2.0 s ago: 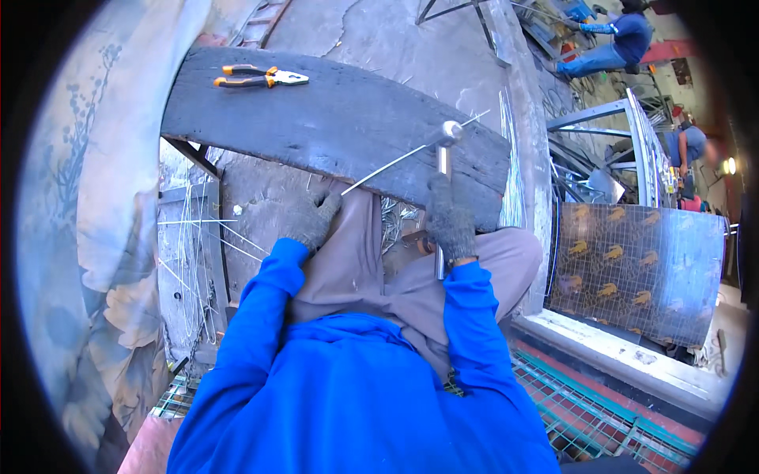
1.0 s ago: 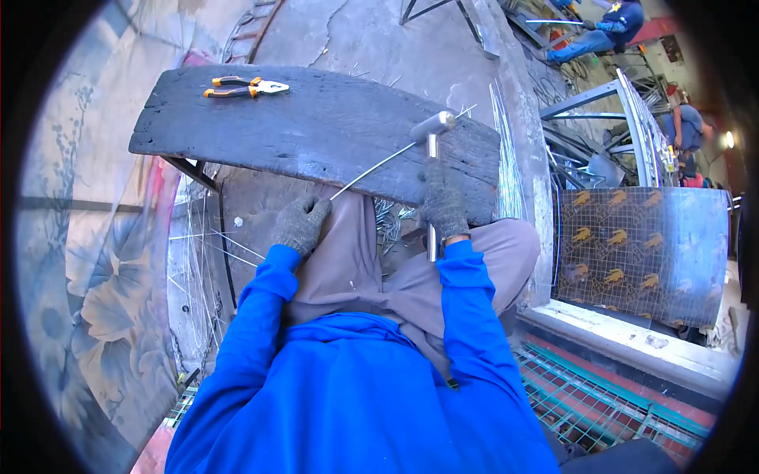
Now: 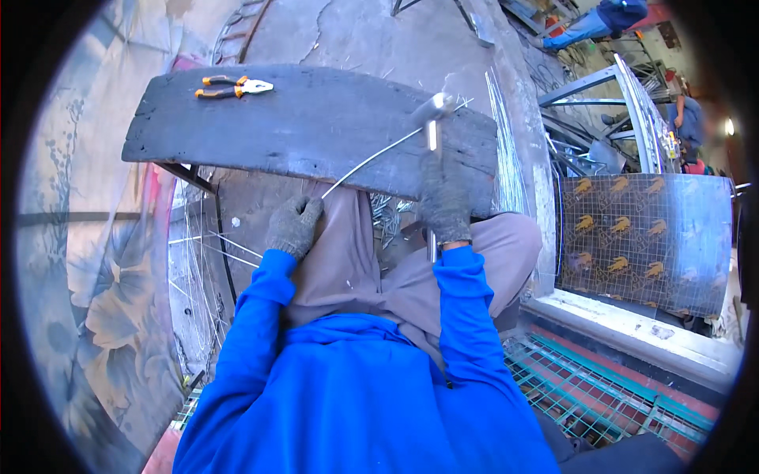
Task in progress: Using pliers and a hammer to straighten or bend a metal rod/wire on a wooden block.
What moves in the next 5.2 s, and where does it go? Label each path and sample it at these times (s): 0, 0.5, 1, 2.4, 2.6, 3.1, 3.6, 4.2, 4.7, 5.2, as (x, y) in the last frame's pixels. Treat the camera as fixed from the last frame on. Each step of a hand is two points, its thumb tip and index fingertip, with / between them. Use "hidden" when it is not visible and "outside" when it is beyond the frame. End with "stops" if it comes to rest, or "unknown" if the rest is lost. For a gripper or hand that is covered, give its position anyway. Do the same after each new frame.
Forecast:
steel hammer: (433, 147) (447, 149) (439, 165) (427, 173) (424, 174) (433, 164) (416, 165) (404, 161) (418, 191) (426, 196)
thin metal rod: (385, 149) (384, 150) (397, 147) (379, 163) (382, 158) (395, 144) (397, 138) (389, 134) (414, 137) (363, 137)
left hand: (318, 203)/(314, 208) (315, 205)/(310, 209) (333, 200)/(327, 201) (312, 218)/(307, 210) (312, 214)/(309, 215) (327, 201)/(321, 198) (335, 196)/(329, 194) (330, 194)/(327, 186) (354, 194)/(347, 188) (272, 195)/(272, 191)
right hand: (416, 175)/(430, 163) (432, 185)/(437, 154) (429, 178)/(427, 185) (417, 212)/(420, 177) (410, 206)/(416, 186) (414, 185)/(424, 180) (408, 196)/(413, 175) (397, 200)/(396, 169) (407, 215)/(408, 209) (418, 215)/(418, 216)

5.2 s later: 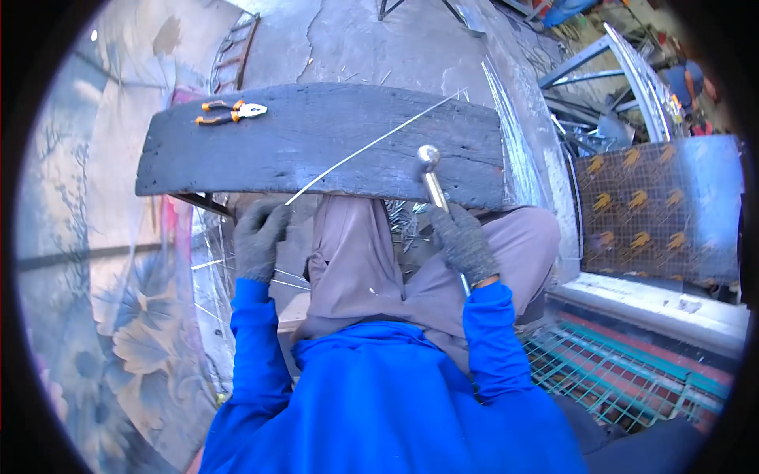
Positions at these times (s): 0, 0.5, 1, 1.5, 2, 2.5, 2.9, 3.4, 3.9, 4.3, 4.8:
steel hammer: (438, 196) (432, 194) (426, 195) (425, 196) (423, 191) (426, 194) (435, 194) (436, 196) (435, 196) (434, 167) (426, 157)
thin metal rod: (368, 146) (304, 136) (355, 91) (502, 65) outside (373, 161) (348, 162) (362, 172) (361, 175) (350, 189) (356, 189)
left hand: (286, 212)/(286, 208) (118, 219)/(117, 198) unknown
right hand: (431, 215)/(433, 216) (423, 210)/(426, 208) (419, 209)/(423, 211) (416, 212)/(426, 213) (417, 210)/(424, 207) (413, 219)/(415, 210) (425, 211)/(422, 218) (424, 211)/(425, 218) (424, 210)/(421, 217) (425, 200)/(426, 179) (417, 199)/(420, 173)

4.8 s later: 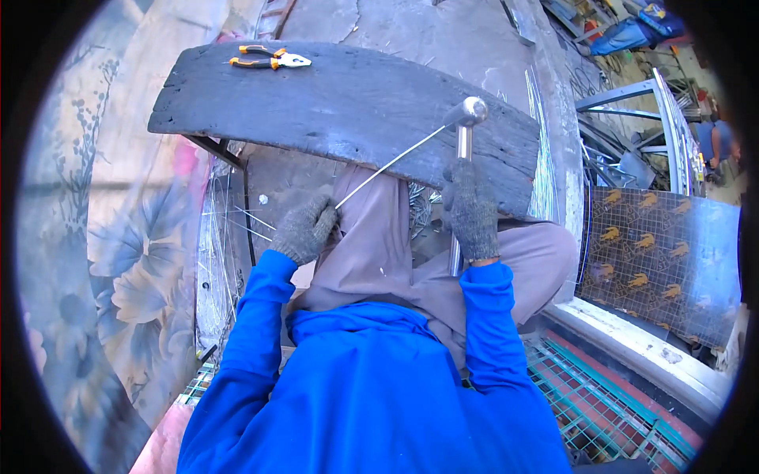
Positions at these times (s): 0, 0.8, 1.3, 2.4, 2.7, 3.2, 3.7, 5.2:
steel hammer: (464, 152) (465, 180) (464, 176) (476, 160) (460, 174) (454, 178) (453, 188) (493, 143)
thin metal rod: (385, 167) (390, 164) (386, 170) (380, 180) (381, 182) (398, 164) (403, 155) (389, 176)
left hand: (329, 214)/(327, 210) (325, 207)/(323, 205) (329, 207)/(325, 205) (334, 222)/(328, 213) (335, 221)/(329, 212) (339, 207)/(336, 199) (342, 203)/(337, 200) (342, 214)/(336, 212)
right hand: (446, 192)/(454, 167) (463, 191)/(447, 198) (448, 202)/(454, 188) (453, 196)/(459, 178) (449, 206)/(454, 179) (444, 215)/(449, 186) (442, 215)/(443, 205) (476, 175)/(485, 148)

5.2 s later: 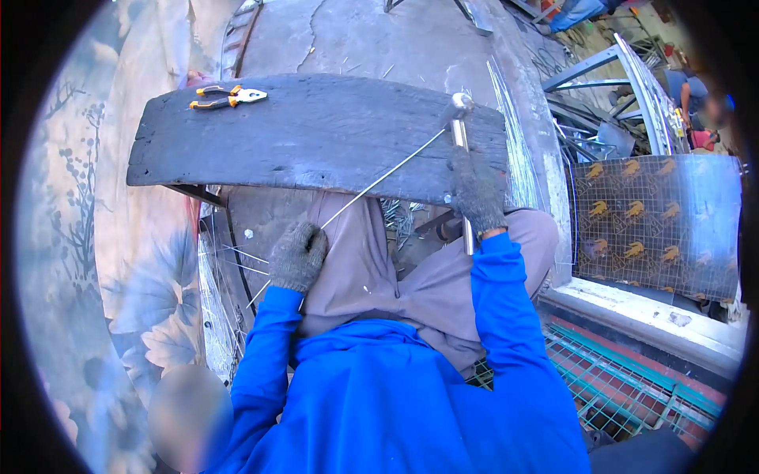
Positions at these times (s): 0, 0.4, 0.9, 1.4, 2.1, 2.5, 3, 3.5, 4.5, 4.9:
steel hammer: (460, 142) (460, 148) (462, 148) (440, 158) (437, 171) (415, 184) (462, 188) (466, 196) (488, 159) (459, 154)
thin metal rod: (362, 193) (364, 192) (361, 188) (354, 201) (354, 198) (354, 199) (397, 194) (411, 210) (367, 189) (369, 189)
left hand: (322, 237)/(316, 236) (325, 236)/(318, 236) (322, 232)/(317, 235) (321, 232)/(316, 236) (327, 230)/(317, 233) (324, 234)/(316, 236) (372, 225)/(379, 230) (419, 182)/(430, 188) (317, 245)/(319, 247) (320, 243)/(322, 244)
right hand: (448, 178)/(452, 149) (451, 174)/(456, 168) (449, 188)/(451, 156) (441, 202)/(435, 164) (430, 204)/(436, 181) (419, 217)/(414, 195) (453, 198)/(439, 201) (467, 197)/(442, 202) (478, 170)/(474, 173) (449, 168)/(454, 166)

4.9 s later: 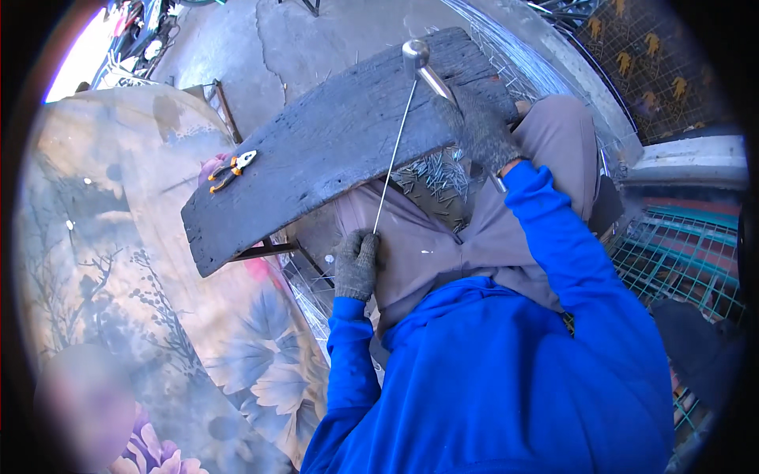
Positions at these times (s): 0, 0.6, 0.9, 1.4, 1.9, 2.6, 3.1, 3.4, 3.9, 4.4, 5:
steel hammer: (440, 89) (435, 86) (427, 108) (438, 111) (421, 101) (442, 105) (443, 142) (453, 133) (455, 97) (445, 95) (445, 114)
thin metal rod: (390, 168) (391, 169) (391, 174) (390, 171) (392, 166) (393, 152) (398, 135) (408, 123) (411, 125) stops
left hand: (374, 238)/(378, 238) (376, 237)/(379, 235) (377, 238)/(378, 235) (375, 238)/(377, 236) (375, 238)/(378, 235) (377, 220)/(380, 219) (384, 203)/(386, 204) (398, 189)/(398, 188) (400, 192)/(395, 197) (403, 194)/(397, 192) (401, 199)/(394, 191)
right hand: (438, 107)/(446, 102) (434, 106)/(445, 103) (431, 128)/(438, 117) (439, 123)/(443, 116) (421, 114)/(429, 105) (442, 120)/(448, 124) (441, 157)/(447, 163) (456, 146)/(447, 157) (453, 116)/(456, 118) (447, 114)/(447, 108) (449, 131)/(456, 123)

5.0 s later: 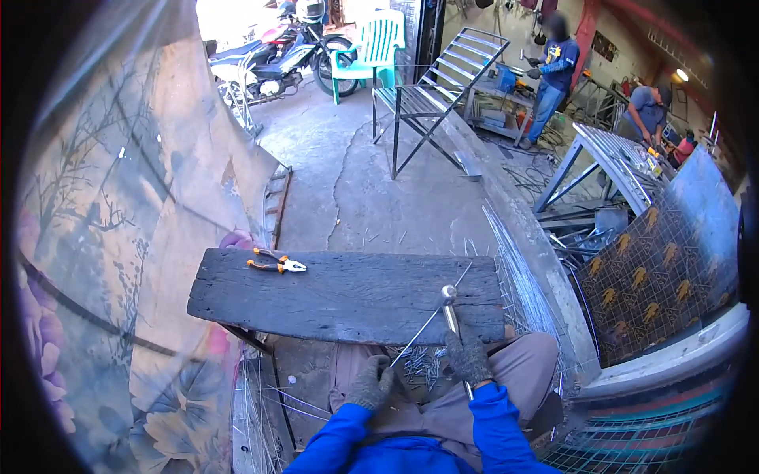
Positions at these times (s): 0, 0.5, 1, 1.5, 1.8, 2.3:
steel hammer: (452, 322) (454, 324) (462, 336) (465, 318) (461, 315) (452, 333)
thin metal rod: (427, 322) (407, 346) (411, 339) (409, 338) (408, 340) (408, 334)
left hand: (390, 371)/(386, 362) (360, 403)/(358, 398) (362, 399)/(361, 399) (358, 400)/(355, 400) stops
right hand: (449, 336)/(455, 332) (447, 340)/(454, 336) (460, 345)/(451, 355) (462, 333)/(465, 327) (453, 338)/(457, 327) (446, 344)/(449, 346)

